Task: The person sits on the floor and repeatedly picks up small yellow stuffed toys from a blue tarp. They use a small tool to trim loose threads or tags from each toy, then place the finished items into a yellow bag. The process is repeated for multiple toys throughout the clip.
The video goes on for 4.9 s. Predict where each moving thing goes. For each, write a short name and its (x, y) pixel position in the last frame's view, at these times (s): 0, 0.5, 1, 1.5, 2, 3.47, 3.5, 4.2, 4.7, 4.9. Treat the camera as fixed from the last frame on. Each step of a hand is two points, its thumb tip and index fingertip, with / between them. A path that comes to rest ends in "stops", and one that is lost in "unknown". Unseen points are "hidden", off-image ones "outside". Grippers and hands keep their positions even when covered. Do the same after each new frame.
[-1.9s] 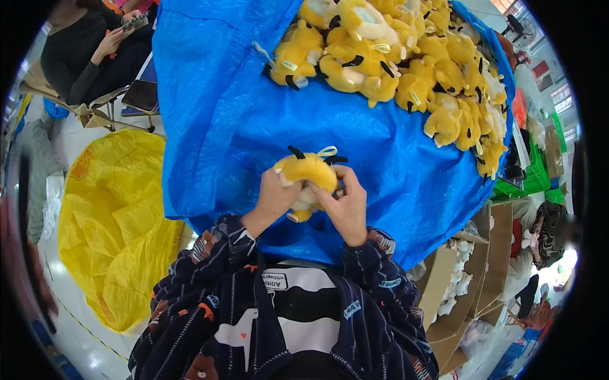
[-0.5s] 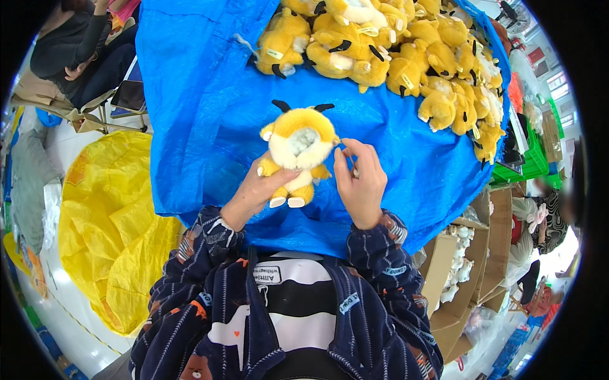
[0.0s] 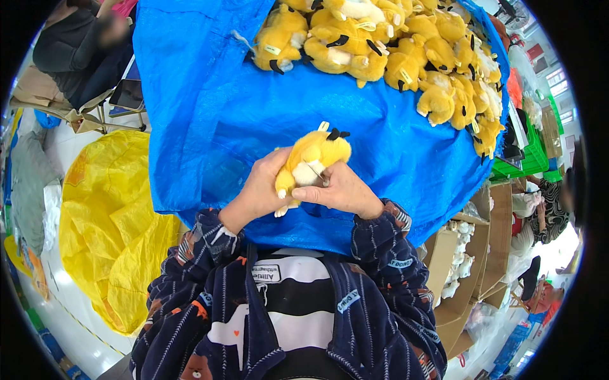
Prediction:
yellow plush toy with black horns: (306, 169) (279, 119) (273, 127) (280, 129) (303, 123) (416, 175) (412, 177) (340, 163) (383, 163) (374, 162)
long thin needle: (317, 174) (355, 150) (349, 159) (345, 151) (341, 142) hidden hidden hidden hidden hidden
large blue tarp: (314, 112) (314, 112) (314, 112) (314, 112) (314, 112) (314, 112) (314, 112) (325, 118) (345, 112) (350, 113)
left hand: (307, 191)/(303, 151) (277, 156)/(283, 132) (264, 138)/(286, 133) (284, 133)/(291, 123) (295, 117)/(310, 118) (290, 174)/(306, 162) (292, 180)/(305, 169) (268, 169)/(284, 163) (284, 167)/(304, 163) (281, 159)/(301, 158)
right hand: (296, 191)/(292, 168) (329, 158)/(329, 156) (327, 165)/(335, 142) (297, 174)/(314, 166) (324, 143)/(333, 140) (347, 161)/(330, 159) (342, 164)/(327, 162) (477, 177)/(473, 174) (455, 94)/(474, 98) (452, 89)/(475, 96)

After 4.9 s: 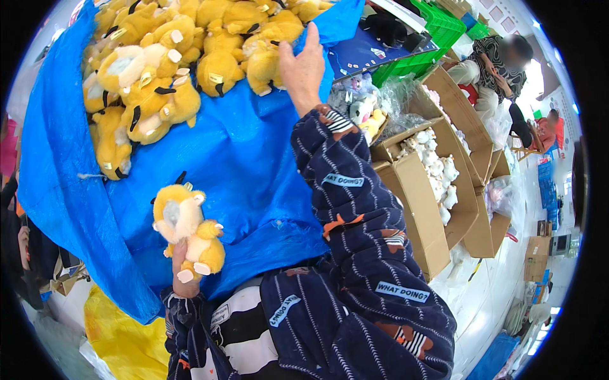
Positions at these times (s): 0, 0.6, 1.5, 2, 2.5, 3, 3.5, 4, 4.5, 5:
yellow plush toy with black horns: (187, 230) (185, 227) (103, 277) (92, 284) (195, 242) (221, 232) stops
large blue tarp: (195, 160) (194, 156) (207, 170) (210, 163) (162, 182) (162, 182) (176, 178) (181, 174) stops
left hand: (176, 237)/(198, 217) (176, 236)/(197, 209) (96, 291)/(98, 255) (90, 301)/(85, 266) (204, 265)/(195, 241) (106, 215)/(122, 195) (87, 223)/(101, 203) (56, 239)/(57, 225) (181, 166)/(178, 150) (158, 118)/(160, 109)
right hand: (281, 43)/(315, 26) (256, 62)/(295, 38) (385, 97)/(395, 80) (399, 107)/(410, 93) (370, 117)/(358, 94) unknown

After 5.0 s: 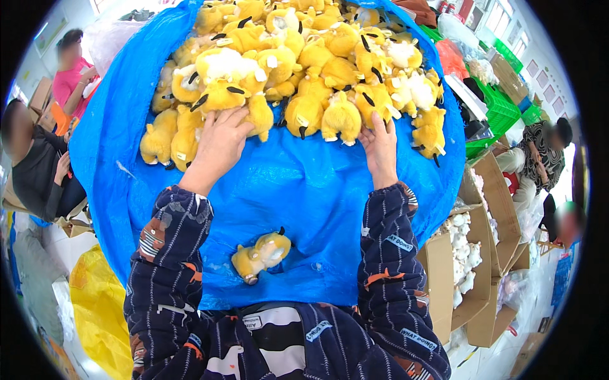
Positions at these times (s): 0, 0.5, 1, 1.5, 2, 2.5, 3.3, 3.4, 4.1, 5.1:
yellow plush toy with black horns: (261, 256) (261, 256) (262, 256) (257, 254) (233, 238) (231, 232) (245, 233) (247, 232) (246, 269) (121, 322)
small metal thread snips: hidden hidden hidden (358, 101) (302, 224) (255, 267) (259, 275) (259, 279) (243, 245) (297, 150)
left hand: (244, 135)/(249, 128) (278, 151)/(275, 143) (244, 271)/(244, 250) (247, 267)/(249, 250) (217, 255)/(232, 241) (204, 247)/(227, 237) (226, 261)/(236, 242) (227, 259)/(232, 241) (232, 290)/(222, 268) (259, 293)/(258, 285)
right hand: (375, 115)/(377, 109) (299, 108)/(298, 97) (295, 110)/(298, 109) (375, 95)/(358, 90) (294, 231)/(286, 227) (262, 270)/(250, 253) (254, 282)/(248, 261) (256, 281)/(251, 267) (230, 252)/(234, 250) (264, 253)/(265, 242)

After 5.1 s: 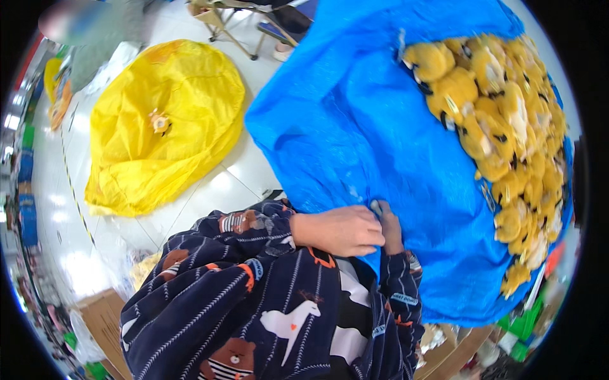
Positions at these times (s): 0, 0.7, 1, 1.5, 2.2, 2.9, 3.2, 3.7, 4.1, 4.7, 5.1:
yellow plush toy with black horns: (483, 147) (483, 147) (483, 147) (486, 175) (391, 217) (377, 220) (371, 216) (378, 217) (377, 211) (384, 214) (376, 218)
left hand: (371, 252)/(377, 245) (360, 219)/(368, 211) (390, 225)/(399, 218) (407, 201)/(423, 183) (392, 218)/(400, 195) (373, 218)/(386, 202) (376, 212)/(384, 205) (374, 209)/(380, 202) (377, 199)/(384, 194) (392, 204)/(400, 195) (389, 214)/(396, 201)
right hand: (369, 212)/(377, 205) (414, 217)/(420, 205) (496, 163)/(510, 157) (527, 182)/(522, 181) (396, 228)/(413, 214) (386, 225)/(395, 219) (370, 226)/(391, 212) (411, 209)/(413, 208) (411, 223)/(417, 219) (397, 221)/(414, 209) (390, 221)/(399, 213)

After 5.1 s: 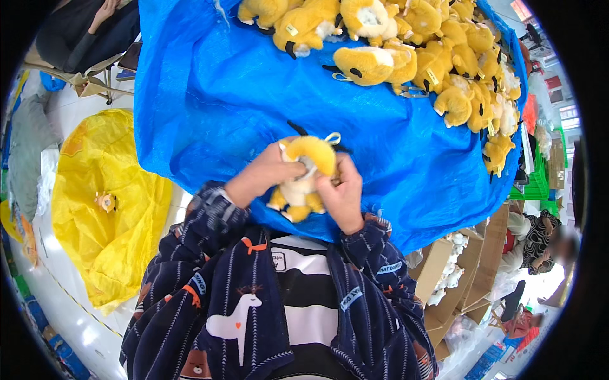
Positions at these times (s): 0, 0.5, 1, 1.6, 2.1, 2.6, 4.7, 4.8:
yellow plush toy with black horns: (304, 178) (306, 166) (307, 192) (307, 183) (300, 147) (301, 147) (289, 134) (289, 133)
long thin needle: hidden hidden hidden hidden (359, 173) (347, 167) hidden hidden
left hand: (309, 168)/(312, 151) (306, 184)/(303, 148) (306, 197)/(312, 164) (312, 196)/(309, 163) (295, 160)/(302, 142) (300, 155)/(306, 142) (292, 143)/(296, 126) (291, 142)/(296, 126)
right hand: (316, 173)/(322, 160) (326, 169)/(338, 146) (294, 204)/(292, 193) (317, 162)/(322, 157) (335, 170)/(343, 157) (333, 162)/(321, 157) (318, 181)/(331, 168) (318, 183)/(330, 167)

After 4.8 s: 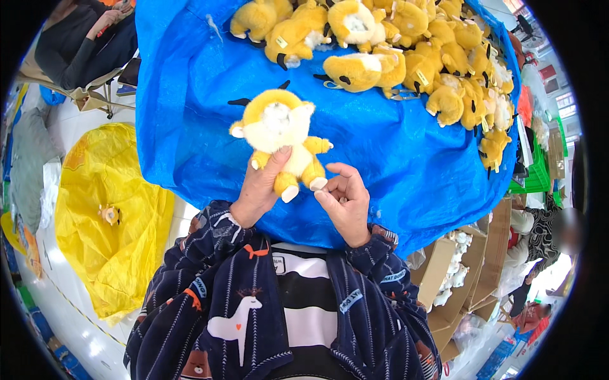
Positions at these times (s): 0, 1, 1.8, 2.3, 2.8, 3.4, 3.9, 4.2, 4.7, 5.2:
yellow plush toy with black horns: (284, 142) (279, 150) (246, 169) (57, 174) (96, 186) stops
yellow plush toy with black horns: (364, 69) (364, 69) (364, 69) (368, 66) (312, 207) (302, 193) (289, 202) (290, 195) (313, 175) (306, 176)
long thin needle: hidden (283, 209) hidden hidden (345, 141) (352, 151) (356, 155) (358, 157) (361, 160) hidden
left hand: (287, 151)/(292, 135) (273, 163)/(271, 138) (217, 163)/(230, 147) (129, 166)/(132, 153) (300, 209)/(312, 162) (295, 186)/(293, 167) (287, 190)/(290, 171) (285, 184)/(287, 153) (287, 203)/(295, 163) (303, 200)/(300, 167)
right hand: (314, 190)/(326, 173) (292, 204)/(289, 197) (300, 183)/(305, 185) (347, 83)/(353, 76) (323, 154)/(315, 152) (327, 156)/(320, 150) (311, 196)/(312, 184) (317, 195)/(314, 179) (352, 161)/(347, 168) (297, 204)/(305, 181)

